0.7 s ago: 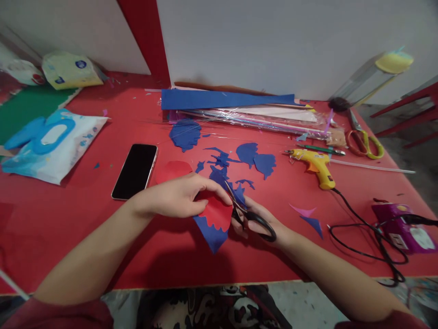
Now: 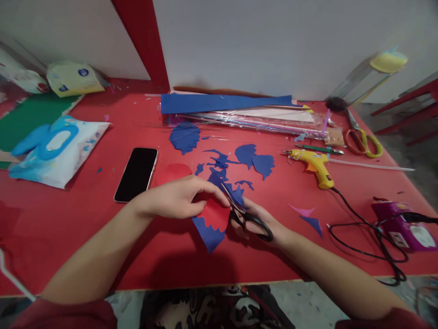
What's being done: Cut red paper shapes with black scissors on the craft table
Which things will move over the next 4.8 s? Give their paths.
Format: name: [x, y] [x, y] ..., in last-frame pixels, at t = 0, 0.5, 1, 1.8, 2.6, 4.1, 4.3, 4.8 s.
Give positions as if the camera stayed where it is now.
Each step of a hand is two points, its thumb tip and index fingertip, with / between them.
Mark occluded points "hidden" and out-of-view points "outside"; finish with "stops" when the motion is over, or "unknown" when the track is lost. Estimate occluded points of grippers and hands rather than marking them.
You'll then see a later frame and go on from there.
black scissors: [240, 211] [240, 212] [244, 196] [250, 209] [263, 197] [261, 199] [260, 195] [241, 203]
red paper shape with blue paper backing: [213, 216] [212, 215] [216, 178] [226, 220] [235, 198] [233, 196] [226, 188] [211, 170]
left hand: [197, 204]/[229, 209] [197, 203]/[228, 208] [202, 178]/[221, 166] [211, 213]/[236, 217] [221, 198]/[227, 194] [240, 192]/[234, 188] [230, 184]/[226, 182] [214, 167]/[209, 165]
right hand: [247, 226]/[229, 209] [250, 231]/[230, 211] [240, 210]/[240, 197] [236, 214]/[243, 197] [247, 198]/[263, 187] [244, 198]/[263, 188] [243, 198]/[261, 186] [242, 212]/[238, 207]

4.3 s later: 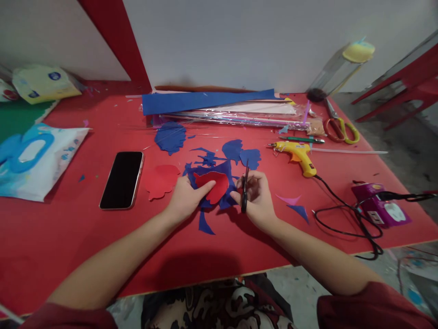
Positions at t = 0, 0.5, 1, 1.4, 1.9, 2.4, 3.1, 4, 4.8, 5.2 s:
black scissors: [245, 189] [227, 199] stops
red paper shape with blue paper backing: [213, 186] [196, 169] [202, 177] [205, 180] [207, 183] [209, 184] stops
left hand: [216, 181]/[212, 180] [197, 166]/[194, 164] [203, 173]/[199, 174] [207, 176]/[204, 175] [208, 179]/[207, 176] [211, 180]/[210, 178] [212, 180]/[211, 181] [210, 180]/[207, 182] [208, 179]/[208, 176] [210, 183]/[208, 181]
right hand: [229, 194]/[245, 180] [227, 207]/[225, 203] [231, 211]/[225, 204] [231, 212]/[223, 204] [232, 208]/[224, 202] [233, 206]/[226, 201] [235, 205]/[228, 203] [234, 206]/[227, 202] [229, 209]/[224, 202] [231, 209]/[224, 203]

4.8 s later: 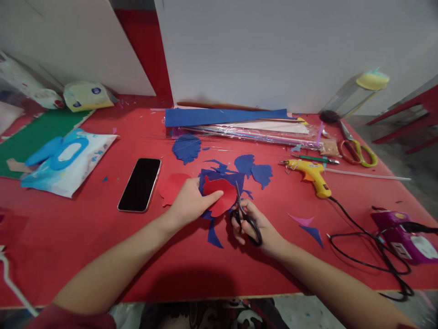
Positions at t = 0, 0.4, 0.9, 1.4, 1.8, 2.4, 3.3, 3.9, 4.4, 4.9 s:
left hand: [223, 191]/[222, 187] [224, 194]/[222, 192] [226, 195]/[223, 189] [226, 195]/[224, 190] [226, 194]/[222, 190] [227, 196]/[225, 190] stops

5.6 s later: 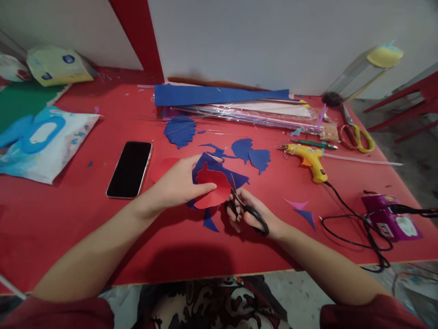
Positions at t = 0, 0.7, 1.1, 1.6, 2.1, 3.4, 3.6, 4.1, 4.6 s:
left hand: [217, 184]/[220, 164] [215, 189]/[224, 169] [213, 189]/[223, 173] [212, 189]/[222, 175] [211, 189]/[221, 176] [213, 192]/[224, 172] [214, 192]/[223, 174] [215, 191]/[224, 173] [218, 191]/[225, 172]
right hand: [245, 216]/[233, 206] [246, 221]/[229, 210] [246, 222]/[228, 211] [246, 222]/[228, 212] [245, 222]/[229, 212] [244, 224]/[229, 214] [245, 223]/[232, 214] [245, 219]/[236, 212] [246, 219]/[235, 211]

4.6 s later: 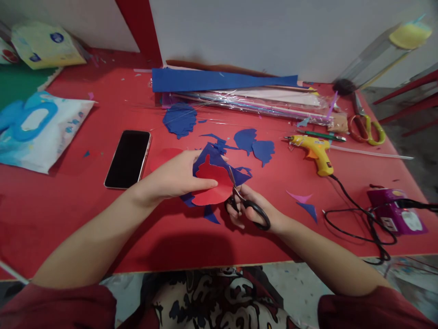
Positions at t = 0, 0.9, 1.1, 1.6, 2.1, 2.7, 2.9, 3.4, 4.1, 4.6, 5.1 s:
left hand: [219, 182]/[227, 163] [222, 186]/[223, 173] [221, 184]/[220, 173] [221, 183]/[217, 178] [219, 181]/[216, 179] [219, 176]/[216, 175] [218, 175]/[217, 174] [219, 174]/[218, 172] [219, 176]/[216, 176] [220, 176]/[217, 173] [221, 175]/[219, 172]
right hand: [249, 212]/[237, 203] [251, 212]/[240, 207] [249, 211]/[237, 203] [248, 211]/[236, 202] [247, 210]/[237, 204] [248, 205]/[238, 204] [248, 203]/[238, 203] stops

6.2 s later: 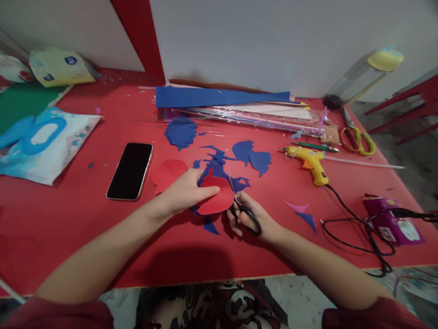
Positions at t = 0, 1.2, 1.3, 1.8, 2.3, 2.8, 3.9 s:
red paper shape with blue paper backing: [216, 192] [215, 195] [214, 195] [215, 195] [212, 198] [211, 199] [210, 202]
left hand: [221, 188]/[217, 188] [220, 193]/[216, 193] [220, 194]/[215, 193] [221, 192]/[217, 190] [218, 196]/[210, 196] [216, 197]/[213, 196] [215, 200]/[212, 198]
right hand: [242, 215]/[233, 209] [242, 218]/[229, 208] [242, 217]/[229, 209] [242, 216]/[234, 211] [241, 219]/[233, 214] [241, 220]/[233, 213] [241, 224]/[235, 217]

